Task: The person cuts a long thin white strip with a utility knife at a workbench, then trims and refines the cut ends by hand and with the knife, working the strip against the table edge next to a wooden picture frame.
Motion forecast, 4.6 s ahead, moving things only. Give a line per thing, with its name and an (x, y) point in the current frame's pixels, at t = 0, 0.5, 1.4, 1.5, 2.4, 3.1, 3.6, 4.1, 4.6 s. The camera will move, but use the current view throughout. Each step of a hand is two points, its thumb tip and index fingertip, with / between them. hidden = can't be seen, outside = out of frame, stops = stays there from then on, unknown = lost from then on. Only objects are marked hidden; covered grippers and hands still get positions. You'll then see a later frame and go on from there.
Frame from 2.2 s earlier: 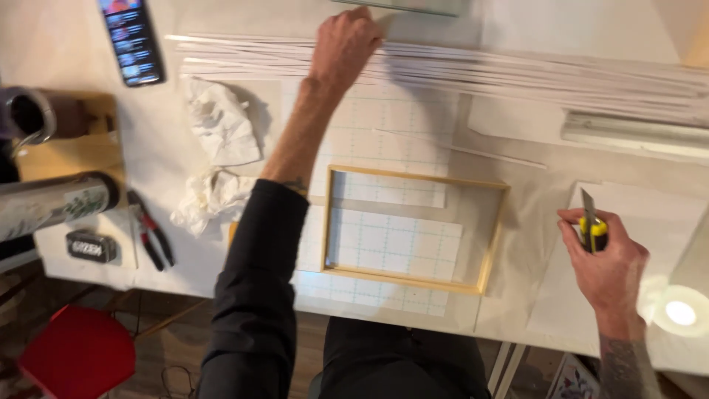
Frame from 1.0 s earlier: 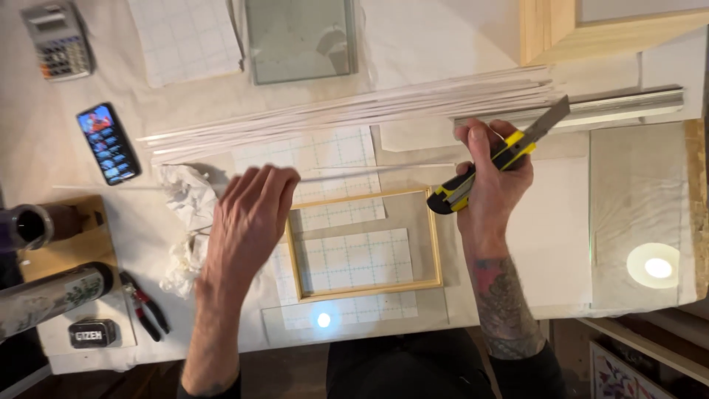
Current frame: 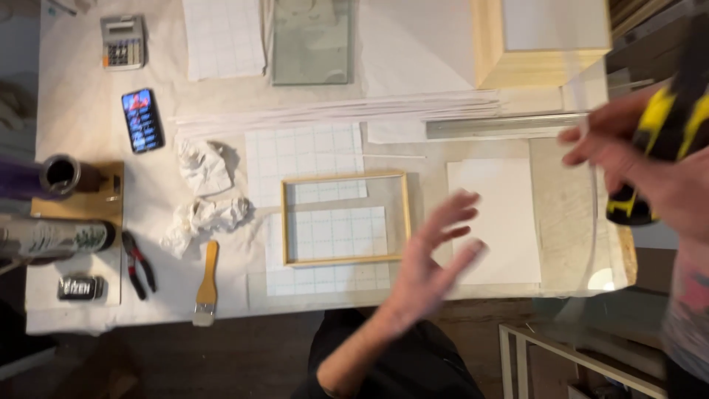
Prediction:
yellow and black utility knife: (665, 127) (474, 253) (445, 246) (439, 245) (426, 247) stops
long thin white strip: (590, 166) (444, 252) (422, 241) (415, 238) (456, 229) (457, 232) (456, 234) (462, 237) (462, 236)
left hand: (485, 245)/(470, 196) (365, 246)/(379, 238) (364, 260)/(362, 258) (358, 257)/(352, 246) (362, 257)/(362, 240) (360, 259)/(363, 247) (308, 257)/(307, 250) (368, 257)/(366, 247) (403, 250)/(405, 240)
right hand: (594, 132)/(594, 119) (460, 260)/(460, 248) (432, 245)/(434, 241) (428, 244)/(429, 240) (417, 248)/(416, 239) stops

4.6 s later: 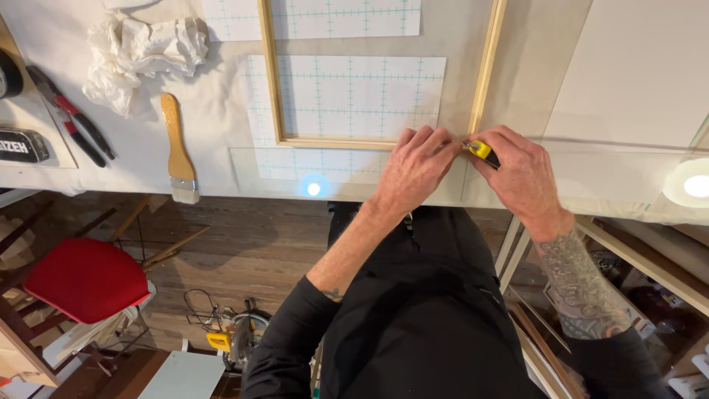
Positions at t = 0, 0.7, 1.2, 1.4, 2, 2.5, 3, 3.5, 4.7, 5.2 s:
yellow and black utility knife: (482, 152) (504, 201) (492, 150) (491, 152) (491, 152) (491, 151) (488, 152) (490, 152) (484, 191) (484, 187)
left hand: (450, 157)/(457, 144) (451, 158)/(461, 145) (451, 158)/(462, 143) (434, 155)/(441, 143) (340, 148)/(337, 139) (339, 150)/(337, 139) (338, 153)/(331, 142) (435, 153)/(433, 142) (453, 150)/(464, 146) (453, 151)/(473, 141)
right hand: (467, 157)/(473, 138) (484, 208)/(500, 172) (474, 150)/(490, 135) (472, 150)/(485, 135) (472, 148)/(486, 136) (472, 149)/(485, 137) (469, 150)/(482, 137) (474, 150)/(485, 136) (472, 202)/(493, 160) (472, 196)/(491, 154)

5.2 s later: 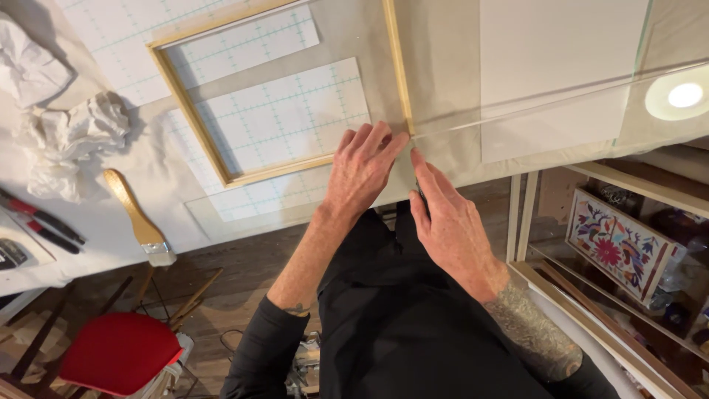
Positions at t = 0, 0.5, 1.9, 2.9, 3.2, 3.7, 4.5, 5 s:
yellow and black utility knife: (420, 183) (418, 181) (411, 171) (409, 232) (407, 225) stops
long thin white strip: (480, 121) (480, 119) (464, 116) (447, 180) stops
left hand: (388, 151)/(402, 137) (385, 148)/(401, 134) (384, 148)/(391, 132) (382, 205)/(386, 191) (385, 207)/(391, 192) (388, 210)/(393, 194) stops
right hand: (412, 195)/(416, 149) (412, 191)/(417, 144) (410, 191)/(414, 148) (406, 246)/(411, 216) (404, 240)/(409, 210) stops

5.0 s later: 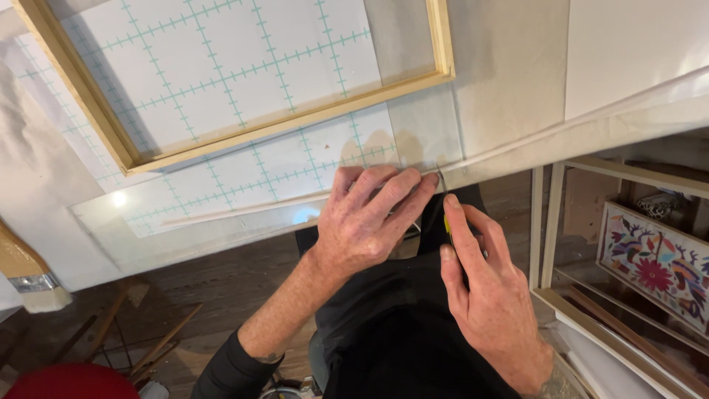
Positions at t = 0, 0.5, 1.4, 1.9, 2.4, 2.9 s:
yellow and black utility knife: (449, 226) (449, 227) (450, 221) (460, 224) stops

